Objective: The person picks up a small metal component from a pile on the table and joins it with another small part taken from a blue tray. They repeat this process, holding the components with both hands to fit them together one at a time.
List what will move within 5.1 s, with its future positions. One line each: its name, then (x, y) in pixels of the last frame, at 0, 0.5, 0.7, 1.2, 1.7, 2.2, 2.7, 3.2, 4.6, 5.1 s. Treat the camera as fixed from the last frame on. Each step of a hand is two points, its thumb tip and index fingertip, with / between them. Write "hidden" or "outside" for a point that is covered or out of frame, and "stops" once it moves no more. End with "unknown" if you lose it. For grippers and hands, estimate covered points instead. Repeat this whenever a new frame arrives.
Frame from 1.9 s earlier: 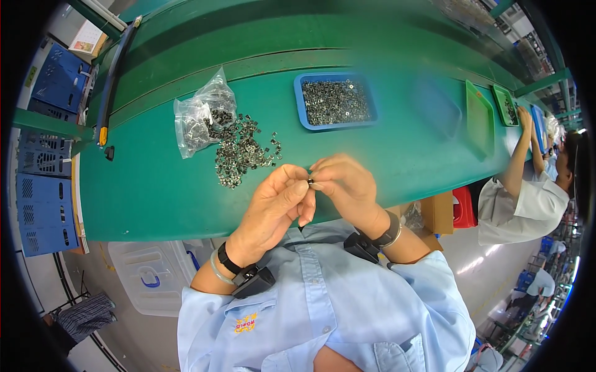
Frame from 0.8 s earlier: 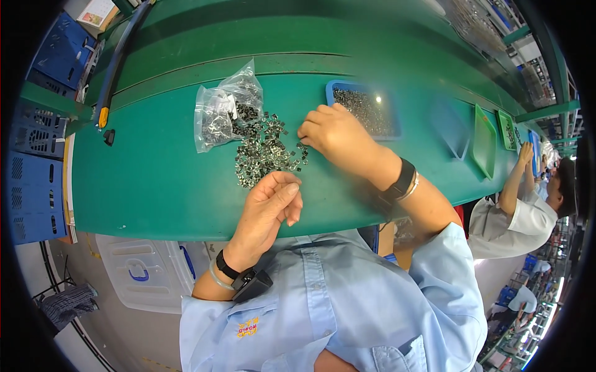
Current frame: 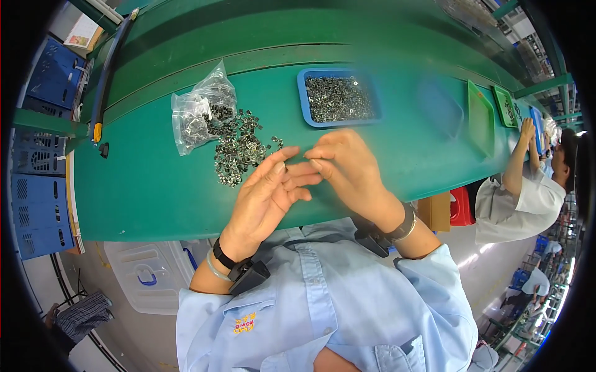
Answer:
small dark metal component: (304, 156) (297, 170) (299, 170) (300, 172) (302, 180) (307, 177) (307, 186) (305, 187) (311, 188) (312, 183)
left hand: (279, 161)/(298, 152) (288, 168)/(303, 156) (291, 171)/(302, 169) (291, 171)/(301, 172) (293, 174)/(298, 176) (299, 175)/(301, 179) (293, 180)/(301, 186) (296, 181)/(297, 187) (301, 180)/(304, 189) (305, 179)/(306, 186)
right hand: (314, 166)/(313, 155) (306, 176)/(308, 166) (306, 177)/(309, 167) (308, 177)/(310, 168) (309, 182)/(310, 173) (312, 182)/(313, 174) (313, 190)/(315, 183) (309, 190)/(311, 185) (313, 190)/(318, 184) (312, 188)/(318, 180)

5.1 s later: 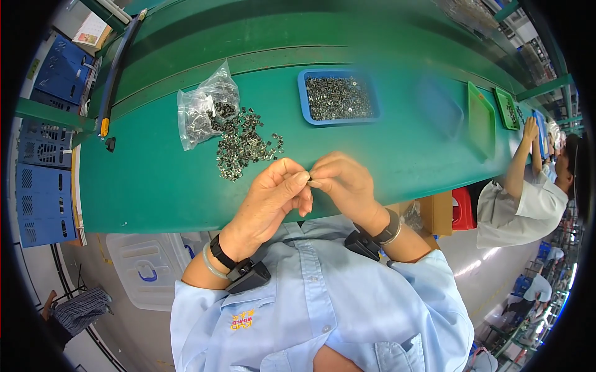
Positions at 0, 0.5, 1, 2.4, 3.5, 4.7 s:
small dark metal component: hidden hidden hidden (277, 137) (303, 166) (307, 171)
left hand: (301, 173)/(303, 181) (299, 168)/(303, 179) (305, 173)/(303, 184) (269, 171)/(281, 156) (293, 164)/(304, 170) (300, 170)/(302, 177)
right hand: (310, 183)/(314, 175) (311, 179)/(313, 173) (312, 182)/(314, 178) (294, 140)/(287, 134) (311, 172)/(311, 163) (313, 178)/(315, 172)

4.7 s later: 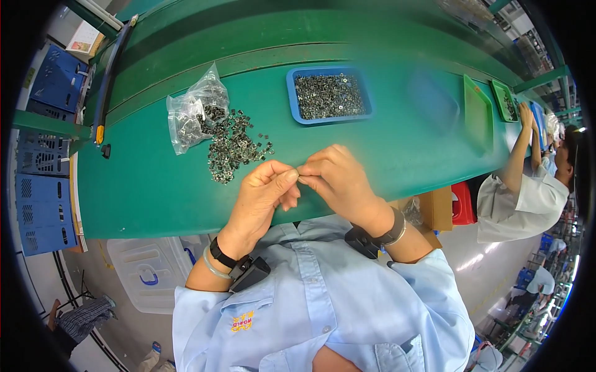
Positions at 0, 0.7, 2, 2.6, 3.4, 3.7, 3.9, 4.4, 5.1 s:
small dark metal component: (297, 172) (293, 183) (302, 184) (301, 179) hidden hidden hidden hidden hidden
small dark metal component: hidden hidden hidden hidden (273, 141) (275, 157) (281, 155) (286, 156) (292, 170)
left hand: (290, 171)/(293, 178) (281, 177)/(285, 184) (293, 174)/(300, 184) (290, 171)/(301, 179) (247, 171)/(258, 167) (266, 159)/(278, 158) (266, 155)/(278, 159) (274, 154)/(284, 159) (281, 167)/(289, 172)
right hand: (305, 179)/(306, 172) (298, 188)/(300, 182) (304, 186)/(308, 180) (304, 181)/(307, 174) (280, 149)/(278, 141) (282, 162)/(279, 152) (289, 161)/(285, 151) (292, 163)/(290, 153) (298, 172)/(299, 164)

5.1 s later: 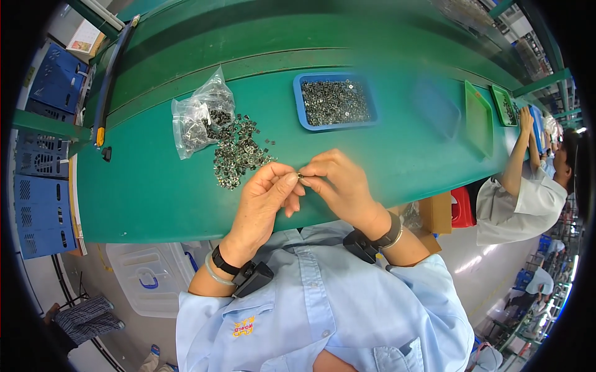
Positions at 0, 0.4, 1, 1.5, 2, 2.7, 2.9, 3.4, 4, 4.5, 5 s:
small dark metal component: (300, 177) (303, 179) (310, 184) (311, 178) (309, 185) (303, 184) (302, 184) (308, 189) hidden hidden hidden
left hand: (290, 174)/(297, 178) (292, 173)/(300, 179) (301, 180)/(306, 185) (303, 175)/(304, 180) (295, 180)/(303, 185) (294, 179)/(295, 186) (291, 176)/(295, 186) (299, 182)/(301, 189) (227, 181)/(235, 177) (277, 183)/(282, 184) (277, 184)/(288, 188)
right hand: (305, 179)/(307, 171) (307, 183)/(309, 175) (313, 184)/(317, 178) (311, 184)/(313, 177) (313, 189)/(315, 183) (304, 189)/(306, 184) (305, 188)/(307, 183) (309, 193)/(312, 185) (320, 151)/(315, 139) (296, 189)/(294, 179) (296, 193)/(296, 182)

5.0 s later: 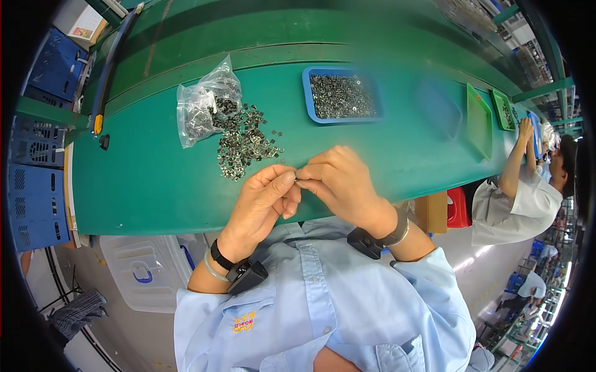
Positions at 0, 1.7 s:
small dark metal component: (296, 179) (306, 186)
right hand: (303, 185)/(304, 173) (311, 188)/(312, 183)

